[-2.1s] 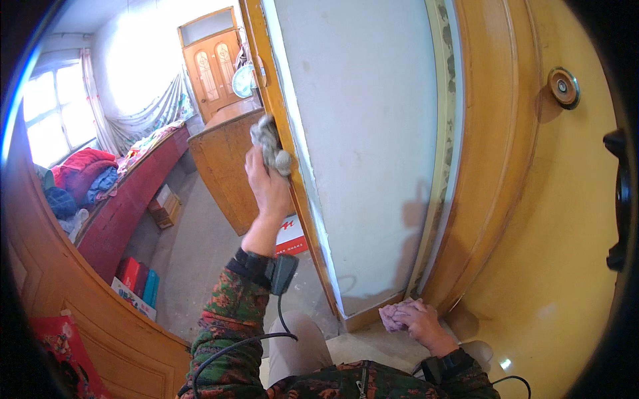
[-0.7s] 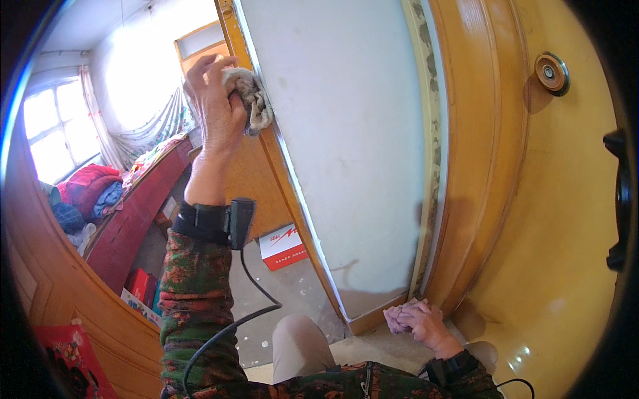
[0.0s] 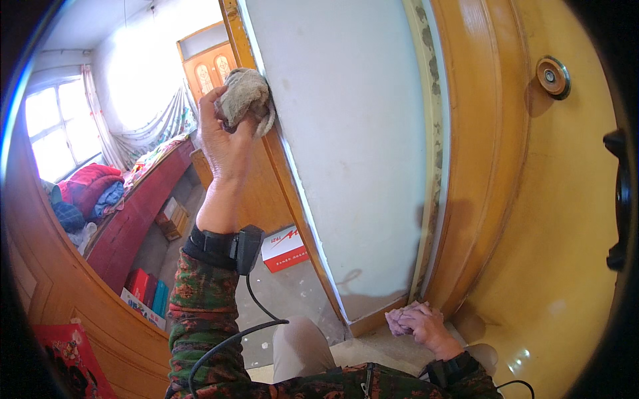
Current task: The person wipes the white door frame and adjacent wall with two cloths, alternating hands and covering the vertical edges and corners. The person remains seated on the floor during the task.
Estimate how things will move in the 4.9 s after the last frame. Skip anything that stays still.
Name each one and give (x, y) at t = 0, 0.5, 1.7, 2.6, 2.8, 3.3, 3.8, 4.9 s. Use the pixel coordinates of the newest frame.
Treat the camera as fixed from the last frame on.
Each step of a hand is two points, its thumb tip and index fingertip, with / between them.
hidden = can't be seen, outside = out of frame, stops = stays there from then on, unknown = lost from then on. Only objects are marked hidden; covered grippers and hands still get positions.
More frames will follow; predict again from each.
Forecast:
gray-white cloth: (247, 98) (249, 83) (243, 61) (265, 135) (289, 203) (224, 81) (285, 193) (306, 84)
left hand: (248, 111)/(227, 86) (247, 98)/(238, 77) (241, 65)/(226, 52) (266, 146)/(258, 130) (294, 216)/(289, 203) (221, 89)/(205, 76) (286, 203)/(285, 192) (291, 110)/(303, 89)

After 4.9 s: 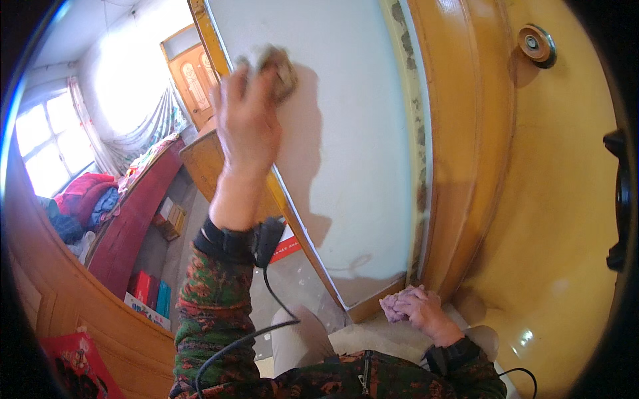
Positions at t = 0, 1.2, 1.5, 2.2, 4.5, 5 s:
gray-white cloth: (274, 72) (337, 104) (325, 94) (340, 110) (371, 67) (396, 110)
left hand: (261, 99)/(271, 77) (292, 120)/(320, 93) (305, 124)/(321, 113) (312, 130)/(333, 99) (353, 97)/(369, 77) (382, 128)/(397, 118)

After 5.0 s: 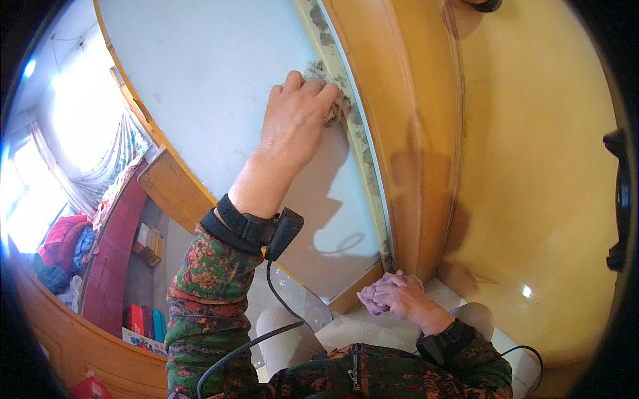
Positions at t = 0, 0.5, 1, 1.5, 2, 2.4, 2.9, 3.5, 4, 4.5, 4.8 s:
gray-white cloth: (327, 90) (355, 199) (365, 252) (342, 231) (325, 252) (316, 256) (149, 115) (288, 266) (318, 291) (255, 253) (266, 253)
pink cloth: (376, 295) (378, 296) (380, 297) (377, 297) (379, 297) (382, 296) (381, 297) (382, 301) (383, 302) (310, 184) (305, 269)
left hand: (315, 112)/(329, 98) (351, 195)/(357, 185) (364, 270)/(370, 261) (336, 263)/(343, 251) (315, 269)/(322, 260) (310, 271)/(318, 259) (156, 139)/(136, 124) (299, 274)/(283, 267) (319, 291)/(310, 289) (260, 255)/(247, 245) (272, 256)/(259, 247)
right hand: (379, 303)/(381, 303) (381, 305)/(380, 303) (388, 306)/(382, 302) (386, 306)/(381, 304) (386, 303)/(383, 302) (390, 303)/(385, 300) (391, 302)/(382, 300) (392, 306)/(385, 304) (391, 309)/(381, 303) (319, 208)/(311, 181) (318, 275)/(300, 270)

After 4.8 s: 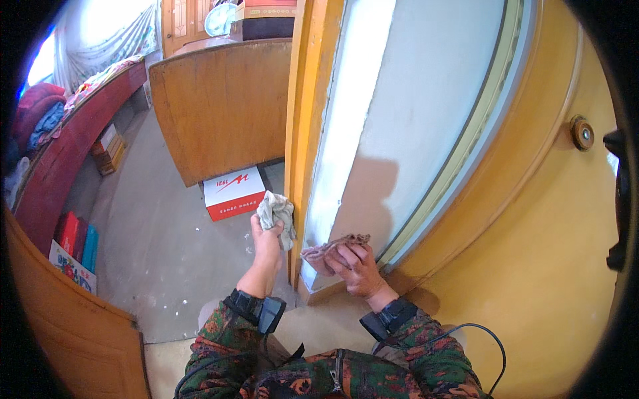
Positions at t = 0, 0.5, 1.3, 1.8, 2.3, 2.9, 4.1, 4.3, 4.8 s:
gray-white cloth: (277, 216) (275, 213) (257, 204) (246, 206) (239, 212) (244, 210) stops
pink cloth: (330, 251) (349, 186) (330, 1) (330, 222) (314, 272) (331, 248) (351, 261) (326, 292) (379, 242)
left hand: (283, 223)/(270, 207) (283, 219)/(266, 205) (260, 209)/(245, 200) (253, 210)/(236, 204) (245, 213)/(229, 207) (249, 213)/(234, 204) stops
right hand: (338, 261)/(329, 251) (359, 205)/(344, 185) (347, 13)/(342, 14) (323, 243)/(323, 230) (312, 288)/(308, 278) (343, 269)/(330, 259) (338, 267)/(348, 253) (327, 291)/(330, 285) (386, 233)/(387, 226)

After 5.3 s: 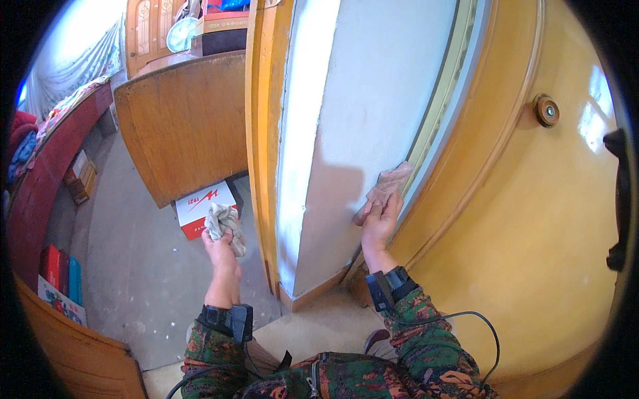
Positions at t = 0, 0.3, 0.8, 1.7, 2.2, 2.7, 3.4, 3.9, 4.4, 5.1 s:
pink cloth: (383, 191) (391, 136) (431, 69) (337, 87) (309, 27) (269, 51) (289, 240) (304, 268) (298, 248) (308, 204)
right hand: (377, 193)/(386, 175) (388, 161)/(395, 135) (426, 87)/(430, 67) (346, 116)/(329, 99) (339, 67)/(306, 43) (292, 66)/(274, 61) (285, 263)/(275, 244) (295, 279)/(294, 265) (299, 267)/(289, 257) (323, 221)/(305, 208)

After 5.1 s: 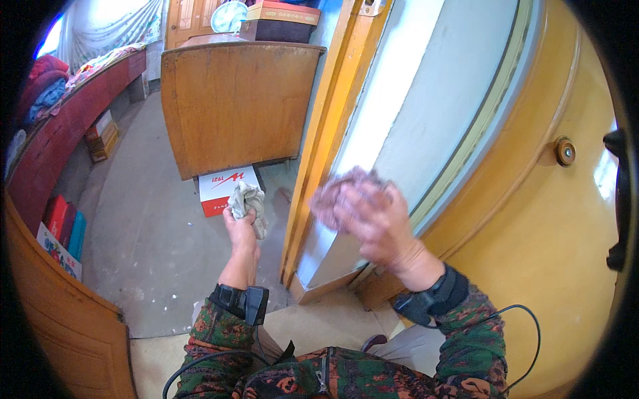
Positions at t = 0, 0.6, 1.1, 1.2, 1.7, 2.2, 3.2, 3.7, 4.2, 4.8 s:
pink cloth: (344, 198) (358, 143) (315, 281) (320, 281) (362, 199) (356, 256) (362, 261) (424, 182) (451, 130) (417, 107)
right hand: (356, 217)/(341, 201) (340, 166)/(330, 149) (310, 279)/(299, 276) (312, 292)/(302, 286) (349, 222)/(353, 210) (356, 262)/(353, 258) (369, 251)/(369, 247) (416, 188)/(425, 176) (439, 150)/(455, 127) (409, 137)/(416, 111)

